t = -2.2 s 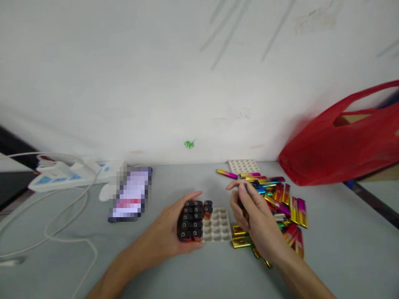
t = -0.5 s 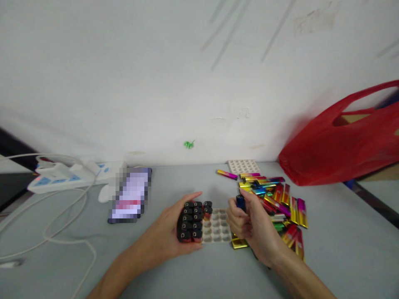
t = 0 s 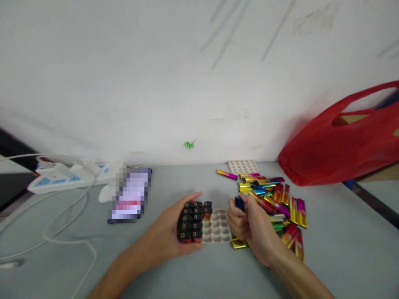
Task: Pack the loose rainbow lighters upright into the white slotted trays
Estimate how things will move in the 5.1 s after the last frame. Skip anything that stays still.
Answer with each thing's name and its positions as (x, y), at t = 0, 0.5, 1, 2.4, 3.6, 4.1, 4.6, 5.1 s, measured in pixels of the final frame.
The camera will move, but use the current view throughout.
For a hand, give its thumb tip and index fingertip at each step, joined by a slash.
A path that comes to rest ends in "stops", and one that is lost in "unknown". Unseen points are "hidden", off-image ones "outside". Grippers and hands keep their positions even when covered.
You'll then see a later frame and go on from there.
blue and gold lighter: (240, 205) (231, 202) (212, 216) (208, 219) stops
magenta and gold lighter: (227, 174) (227, 174) (227, 174) (225, 174) (234, 190) (253, 201) (240, 199) (244, 201)
right hand: (234, 193)/(241, 216) (228, 192)/(222, 200) (208, 221)/(205, 212) (230, 192)/(226, 177) (241, 179)/(237, 187) (250, 179)/(248, 200) (239, 182)/(235, 204) (245, 181)/(247, 213)

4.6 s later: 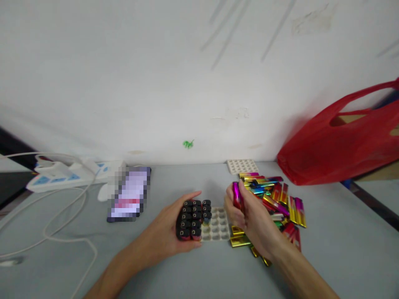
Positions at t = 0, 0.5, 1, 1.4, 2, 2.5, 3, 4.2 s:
magenta and gold lighter: (238, 198) (242, 199) (244, 201) (243, 201) (243, 201) (236, 195) (215, 220) (208, 222)
right hand: (237, 181)/(233, 202) (243, 180)/(245, 211) (239, 187)/(248, 213) (240, 184)/(248, 212) (238, 187)/(247, 214) (233, 186)/(232, 203) (209, 228)/(205, 220) (207, 228)/(206, 221)

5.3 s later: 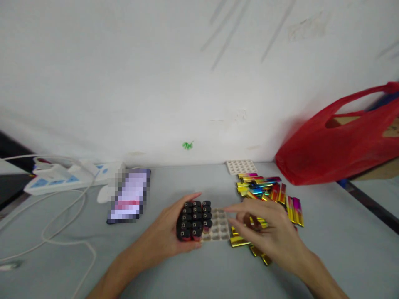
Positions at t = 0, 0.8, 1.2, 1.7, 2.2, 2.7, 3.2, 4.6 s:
red and gold lighter: hidden (254, 199) (236, 194) (234, 201) (240, 207) (239, 204) (239, 205) (209, 226)
left hand: (200, 245)/(202, 196) (200, 246)/(201, 196) (200, 244)/(201, 196) (200, 244)/(201, 195) (200, 243)/(200, 194) (200, 244)/(200, 196) (200, 241)/(199, 194) (201, 235)/(196, 190)
right hand: (230, 221)/(223, 215) (246, 198)/(254, 200) (232, 183)/(232, 185) (233, 191)/(229, 208) (234, 194)/(244, 219) (239, 188)/(245, 216) (234, 193)/(245, 218) (207, 235)/(205, 227)

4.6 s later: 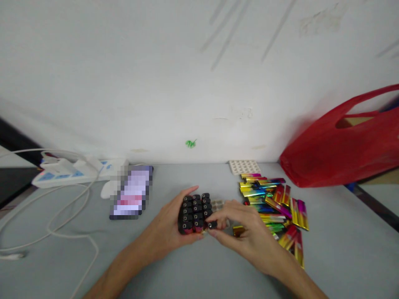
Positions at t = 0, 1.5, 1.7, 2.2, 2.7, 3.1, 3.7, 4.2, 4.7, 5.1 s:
blue and gold lighter: hidden (229, 197) (233, 190) (234, 200) (235, 202) (243, 206) (246, 204) (244, 206) (231, 198) (219, 204)
left hand: (202, 234)/(199, 188) (200, 235)/(199, 189) (201, 236)/(198, 189) (201, 236)/(199, 189) (200, 236)/(200, 190) (199, 242)/(203, 192) (203, 249)/(201, 190) stops
right hand: (209, 234)/(207, 226) (227, 197)/(231, 198) (239, 186)/(240, 191) (230, 204)/(229, 199) (235, 191)/(222, 202) (240, 190)/(247, 220) (243, 189)/(249, 218) (240, 191)/(248, 220) (228, 196)/(225, 206) (218, 206)/(213, 203)

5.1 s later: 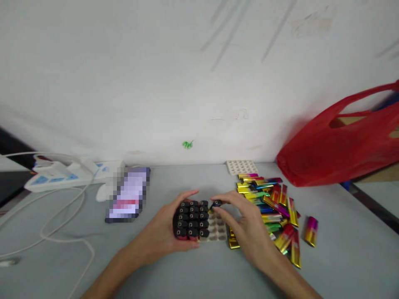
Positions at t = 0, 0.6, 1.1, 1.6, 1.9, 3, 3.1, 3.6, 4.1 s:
magenta and gold lighter: (310, 231) (310, 231) (315, 233) (293, 196) (240, 186) (238, 200) stops
right hand: (215, 207)/(210, 204) (248, 188)/(243, 181) (310, 229)/(323, 246) (279, 194)/(279, 195) (238, 168)/(242, 195) (231, 187)/(242, 211) (232, 189)/(243, 212) (234, 184)/(243, 209) (233, 188)/(244, 210)

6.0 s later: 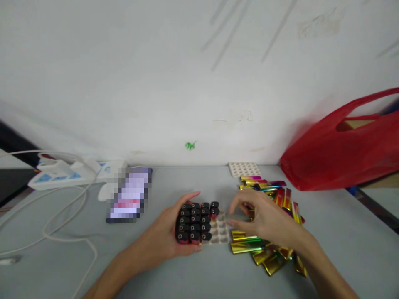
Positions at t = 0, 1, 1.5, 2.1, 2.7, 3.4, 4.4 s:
green and gold lighter: (246, 247) (222, 229) (235, 189) (244, 196) (243, 197) (241, 203) (219, 223)
right hand: (226, 222)/(233, 218) (229, 209)/(236, 212) (246, 197)/(234, 196) (243, 180)/(247, 209) (241, 183)/(248, 211) (238, 190)/(245, 216) (218, 230)/(212, 223)

